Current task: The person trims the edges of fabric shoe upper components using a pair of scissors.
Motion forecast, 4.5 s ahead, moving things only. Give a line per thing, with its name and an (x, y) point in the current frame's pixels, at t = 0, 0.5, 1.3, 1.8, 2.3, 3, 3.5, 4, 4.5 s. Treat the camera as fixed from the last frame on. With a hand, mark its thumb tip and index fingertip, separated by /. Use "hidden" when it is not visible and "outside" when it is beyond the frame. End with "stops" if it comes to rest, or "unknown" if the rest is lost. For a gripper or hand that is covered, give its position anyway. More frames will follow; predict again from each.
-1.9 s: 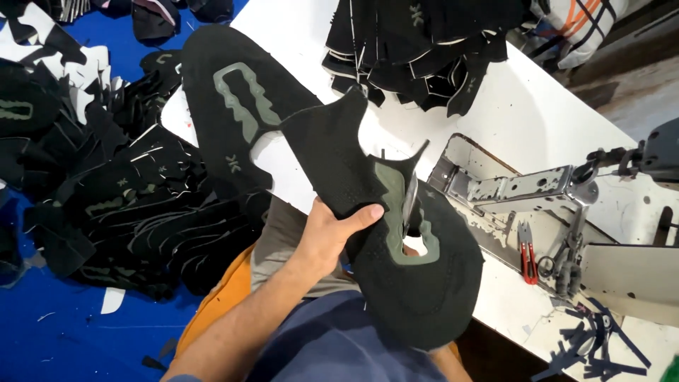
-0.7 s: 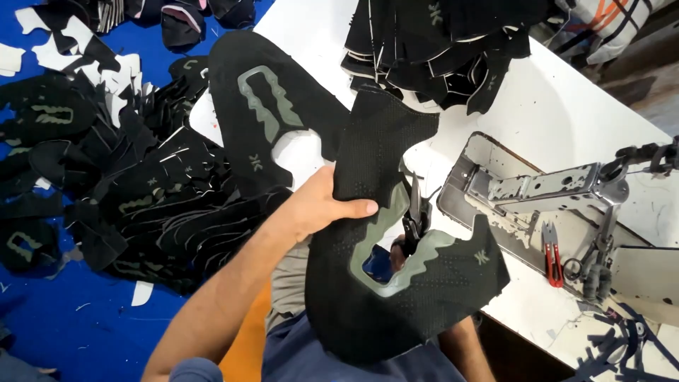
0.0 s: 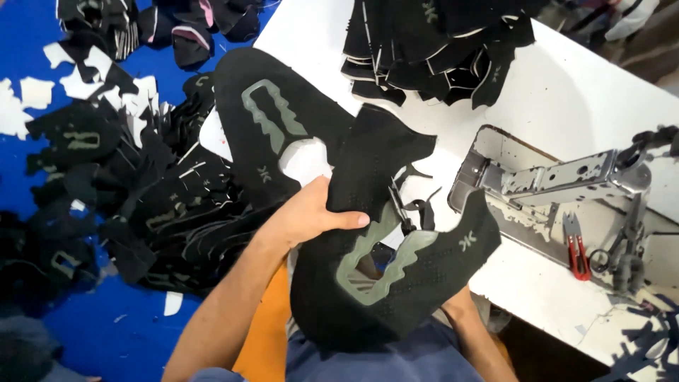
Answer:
black-handled scissors: (403, 215) (401, 216) (460, 185) (501, 199) (411, 238) (412, 256) (416, 258) (408, 253) (413, 215)
black shoe upper with green trim: (382, 244) (397, 232) outside hidden hidden hidden hidden hidden hidden
black shoe upper with green trim: (274, 119) (274, 119) (274, 119) (276, 102) (327, 144) (352, 139) (352, 140) (349, 144) (360, 153)
left hand: (365, 224)/(368, 195) (382, 215)/(380, 196) outside (274, 120)/(220, 114) (324, 183)/(310, 151) (350, 181)/(343, 168) (348, 179)/(344, 167) (347, 181)/(343, 170) (359, 194)/(353, 181)
right hand: (416, 278)/(420, 256) (422, 278)/(428, 258) (443, 211)/(461, 210) (517, 236)/(464, 230) (403, 275)/(395, 281) (403, 288)/(383, 281) (414, 291)/(394, 288) (392, 283)/(383, 263) (387, 272)/(382, 268)

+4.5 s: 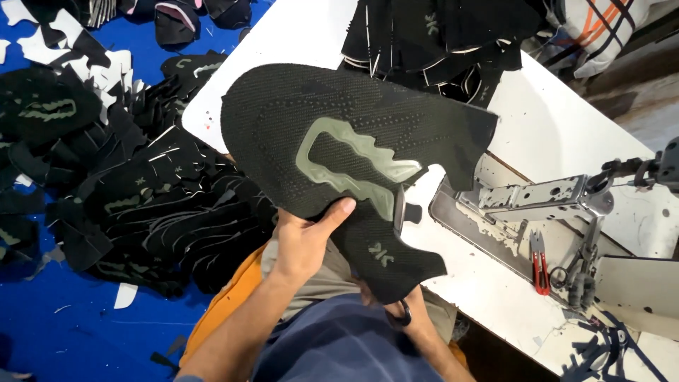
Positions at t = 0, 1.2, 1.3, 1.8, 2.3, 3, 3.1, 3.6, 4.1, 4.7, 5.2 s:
black-handled scissors: (399, 228) (406, 243) (401, 246) (393, 250) (395, 254) (382, 246) (380, 243) (383, 253) (388, 256) (391, 264) (395, 256)
black shoe upper with green trim: (352, 164) (367, 181) (366, 175) (373, 180) (378, 185) (372, 191) (366, 190) (376, 196) (382, 205) (382, 208) (388, 213)
left hand: (350, 206)/(345, 192) (357, 218)/(354, 202) (354, 213)/(352, 196) (356, 207)/(354, 195) (353, 208)/(353, 193) (348, 201)/(344, 182) (345, 189)/(327, 161) (351, 204)/(341, 175) (359, 211)/(347, 192) (368, 220)/(362, 205) (368, 204)/(358, 176)
right hand: (371, 284)/(366, 280) (386, 276)/(389, 261) (387, 274)/(391, 274) (383, 291)/(378, 270) (389, 295)/(387, 285) (378, 285)/(383, 285) (378, 282)/(370, 283) (369, 290)/(372, 289) (379, 293)/(383, 291) (374, 288)/(375, 287) (378, 286)/(373, 283)

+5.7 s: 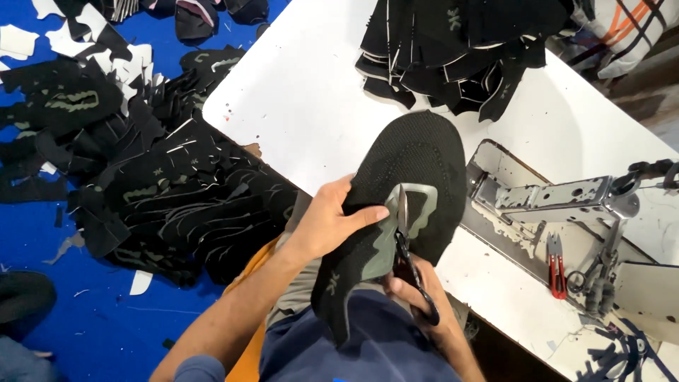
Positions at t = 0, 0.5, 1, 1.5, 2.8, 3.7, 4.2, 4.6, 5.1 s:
black-handled scissors: (403, 246) (418, 245) (414, 245) (408, 240) (408, 235) (401, 235) (406, 208) (409, 210) (414, 203)
black shoe upper with green trim: (401, 218) (418, 213) (409, 220) (407, 208) (447, 198) (425, 203) (421, 192) (428, 186) (401, 171)
left hand: (382, 209)/(381, 190) (396, 209)/(401, 183) (384, 204)/(389, 176) (378, 195)/(376, 174) (389, 200)/(392, 178) (378, 193)/(372, 166) (381, 207)/(377, 182) (386, 204)/(383, 181) (384, 194)/(376, 173)
right hand: (394, 282)/(395, 285) (396, 277)/(398, 247) (404, 280)/(395, 268) (398, 277)/(396, 272) (390, 263)/(386, 259) (383, 276)/(381, 274) (393, 282)/(386, 270) (394, 283)/(382, 263) (384, 275)/(379, 268)

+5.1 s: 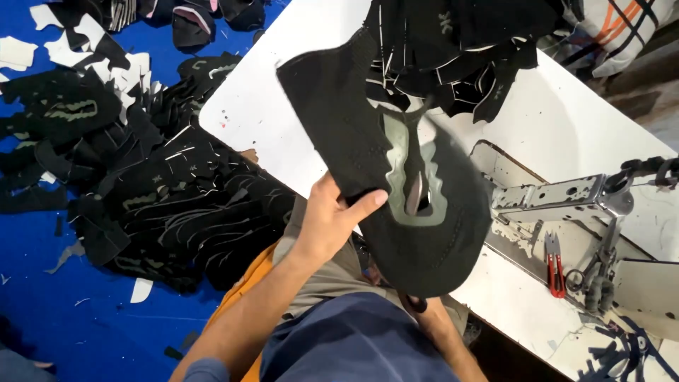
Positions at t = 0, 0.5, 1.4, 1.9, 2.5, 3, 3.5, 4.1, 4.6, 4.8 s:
black-handled scissors: (414, 202) (409, 205) (404, 209) (414, 210) (419, 210) (417, 225) (425, 214) (418, 219) (416, 229) (412, 223)
black shoe upper with green trim: (398, 170) (393, 179) (396, 182) (402, 195) (409, 203) (412, 203) (422, 226) (414, 224) (406, 245) (402, 240)
left hand: (381, 194)/(373, 173) (380, 201)/(375, 186) (382, 205)/(382, 185) (387, 208)/(389, 196) (391, 211)/(392, 203) (394, 196)/(392, 186) (400, 214)/(399, 205) (396, 213)/(397, 203) (393, 210)/(391, 197) (389, 214)/(384, 204)
right hand: (385, 275)/(380, 268) (386, 281)/(375, 279) (394, 271)/(399, 242) (387, 262)/(395, 235) (396, 242)/(403, 222) (396, 248)/(403, 228) (399, 261)/(407, 243) (397, 264)/(405, 247) (402, 293)/(410, 272) (407, 285)/(416, 266)

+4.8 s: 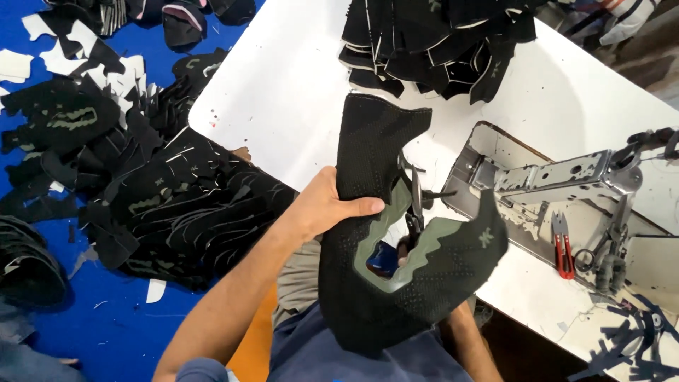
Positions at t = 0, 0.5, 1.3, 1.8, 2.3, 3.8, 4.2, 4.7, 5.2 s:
black-handled scissors: (415, 212) (411, 217) (401, 202) (403, 190) (403, 198) (490, 213) (452, 225) (475, 220) (479, 204)
black shoe upper with green trim: (395, 233) (392, 239) (382, 233) (387, 221) (398, 225) hidden hidden hidden hidden
black shoe upper with green trim: hidden hidden hidden hidden hidden outside outside outside (385, 7)
stack of black shoe uppers: (437, 40) (437, 40) (437, 40) (437, 40) (437, 40) (437, 40) (437, 40) (412, 46) (398, 61)
left hand: (379, 208)/(376, 198) (381, 223)/(375, 212) (363, 211)/(363, 198) (369, 200)/(369, 187) (372, 191)/(360, 181) (432, 92)/(403, 42) outside outside (404, 9)/outside
right hand: (413, 275)/(421, 256) (425, 260)/(442, 220) (423, 251)/(427, 233) (416, 235)/(416, 219) (423, 255)/(428, 232) (541, 246)/(459, 246) (486, 241)/(437, 246) (496, 242)/(447, 247) (488, 231)/(446, 239)

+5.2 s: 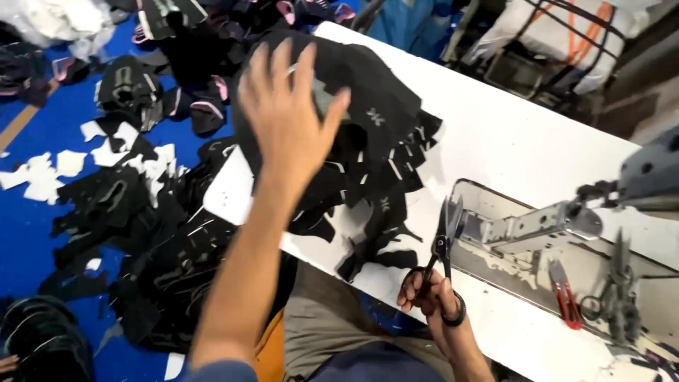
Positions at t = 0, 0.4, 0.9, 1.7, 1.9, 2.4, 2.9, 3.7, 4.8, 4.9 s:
black-handled scissors: (440, 253) (409, 233) (441, 226) (363, 292) (382, 313) (421, 318) (379, 303) (388, 281) (391, 290) (390, 289)
black shoe upper with green trim: (324, 101) (313, 83) (271, 114) (284, 206) (289, 217) (306, 203) (300, 212) (315, 220) (336, 229) (331, 230)
stack of black shoe uppers: (339, 138) (314, 112) stops
left hand: (346, 98)/(309, 51) (324, 135)/(280, 94) (289, 172)/(211, 136) (290, 236)/(282, 215) (301, 239)/(293, 219) (321, 247)/(318, 232) (316, 249)/(312, 239) (328, 254)/(324, 243) (337, 259)/(333, 241) (335, 257)/(333, 238)
right hand: (449, 278)/(416, 288) (421, 257)/(391, 269) (439, 250)/(418, 261) (362, 336)/(343, 315) (366, 328)/(352, 314) (398, 317)/(396, 286) (365, 348)/(348, 330) (367, 329)/(361, 323) (381, 314)/(379, 315) (375, 326)/(377, 316)

